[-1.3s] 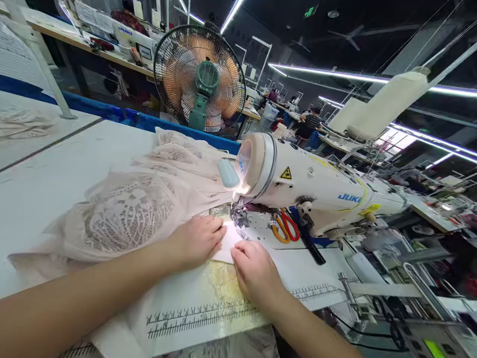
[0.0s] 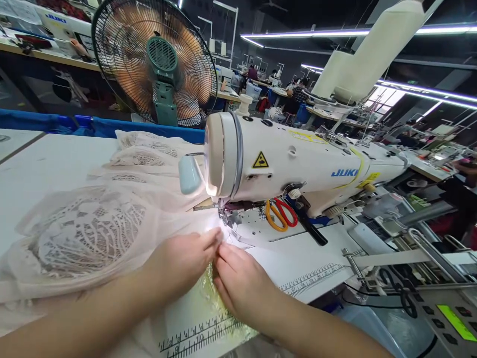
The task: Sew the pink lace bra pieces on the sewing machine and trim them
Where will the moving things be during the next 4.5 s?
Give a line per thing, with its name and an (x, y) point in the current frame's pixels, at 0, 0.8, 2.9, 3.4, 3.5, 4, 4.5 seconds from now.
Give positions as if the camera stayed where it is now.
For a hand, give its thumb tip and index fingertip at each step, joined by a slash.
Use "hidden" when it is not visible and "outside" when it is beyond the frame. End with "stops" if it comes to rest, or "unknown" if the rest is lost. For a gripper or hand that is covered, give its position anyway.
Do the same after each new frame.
pink lace bra piece: (97, 244) (109, 234) (136, 322) (120, 285) (124, 286) (130, 277) (127, 274)
right hand: (218, 278)/(209, 262) (224, 282)/(217, 270) (246, 269)/(244, 277) (209, 271)/(213, 263) (200, 282)/(204, 260) (204, 265)/(203, 242) (224, 284)/(217, 267)

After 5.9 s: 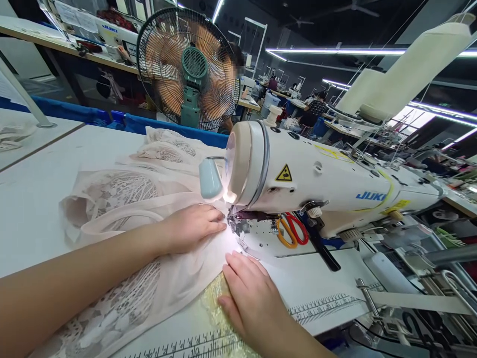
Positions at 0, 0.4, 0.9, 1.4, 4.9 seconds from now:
pink lace bra piece: (138, 254) (135, 247) (137, 244) (136, 227) (139, 167)
right hand: (222, 294)/(219, 271) (223, 292)/(219, 270) (222, 291)/(219, 268) (217, 282)/(218, 256) (229, 313)/(237, 320)

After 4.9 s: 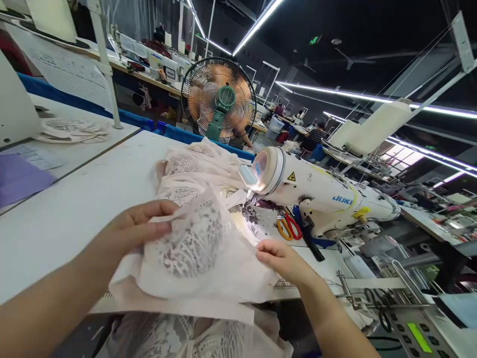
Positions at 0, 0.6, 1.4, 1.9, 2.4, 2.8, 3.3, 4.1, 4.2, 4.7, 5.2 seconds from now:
pink lace bra piece: (190, 249) (169, 211) (184, 206) (184, 204) (182, 204) (181, 203) (179, 204) (185, 202) (186, 202) (188, 199) (184, 200)
left hand: (176, 225)/(179, 220) (228, 229)/(233, 234) (240, 226)/(241, 225) (242, 221)/(240, 222) (242, 223)/(241, 222) (242, 221)/(240, 221) (244, 229)/(237, 226) (240, 231)/(242, 233) (239, 230)/(244, 232) (234, 226)/(243, 227) (235, 215)/(239, 216)
right hand: (254, 251)/(255, 262) (244, 228)/(239, 232) (255, 260)/(249, 250) (253, 253)/(247, 243) (252, 257)/(247, 243) (250, 254)/(245, 241) (249, 254)/(244, 239) (247, 252)/(242, 238) (250, 250)/(244, 240) (255, 246)/(249, 239) (255, 245)/(250, 239)

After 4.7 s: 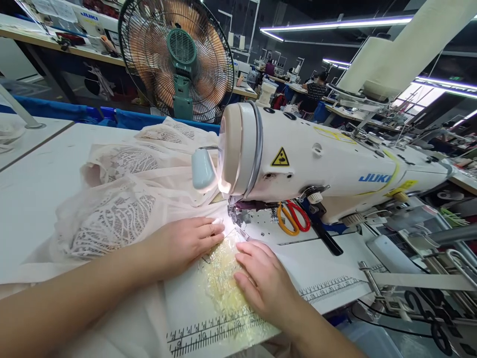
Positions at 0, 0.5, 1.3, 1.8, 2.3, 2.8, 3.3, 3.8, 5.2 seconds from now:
pink lace bra piece: (116, 229) (123, 226) (144, 247) (120, 325) (116, 297) (144, 267) (140, 266) (145, 264) (126, 224)
left hand: (210, 245)/(225, 240) (211, 226)/(220, 223) (101, 258)/(140, 238) (68, 253)/(113, 243) (92, 219)/(80, 247) (218, 197)/(212, 207) (213, 243)/(223, 230) (217, 238)/(222, 226) (209, 230)/(230, 232)
right hand: (240, 272)/(233, 261) (241, 272)/(233, 262) outside/(175, 357) outside outside (170, 309)/(174, 275) (186, 295)/(194, 270) (227, 288)/(225, 259) (203, 268)/(219, 230)

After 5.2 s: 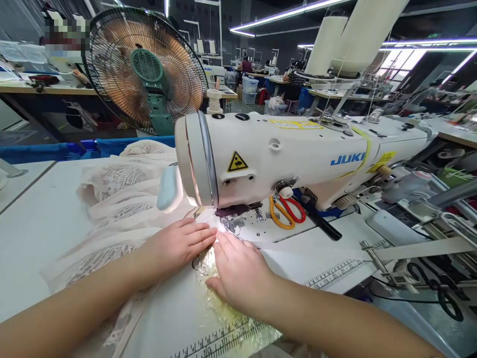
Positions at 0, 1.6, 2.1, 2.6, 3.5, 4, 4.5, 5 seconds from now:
pink lace bra piece: (119, 254) (119, 180) stops
pink lace bra piece: hidden hidden outside (93, 320) (86, 297) (90, 285) (92, 276) (97, 257)

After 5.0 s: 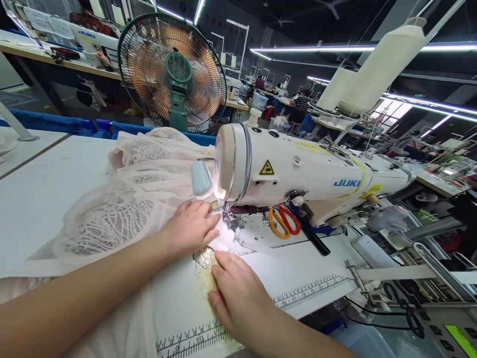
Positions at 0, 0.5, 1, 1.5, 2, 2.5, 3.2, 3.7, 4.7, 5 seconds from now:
pink lace bra piece: (112, 231) (114, 232) (120, 225) (131, 220) (142, 251) (121, 339) (128, 261) (121, 263) (139, 263) (136, 265)
left hand: (215, 229)/(216, 223) (206, 254)/(221, 247) (207, 241)/(217, 235) (206, 224)/(214, 219) (113, 236)/(145, 217) (78, 249)/(89, 260) (208, 207)/(201, 215) (187, 224)/(183, 220) (190, 215)/(200, 213) (190, 217)/(200, 215)
right hand: (212, 294)/(207, 275) (213, 293)/(208, 272) (243, 285)/(234, 273) (215, 312)/(209, 296) outside (247, 303)/(240, 316) (213, 266)/(206, 248) (205, 266)/(195, 252) (201, 262)/(193, 243) (198, 263)/(193, 246)

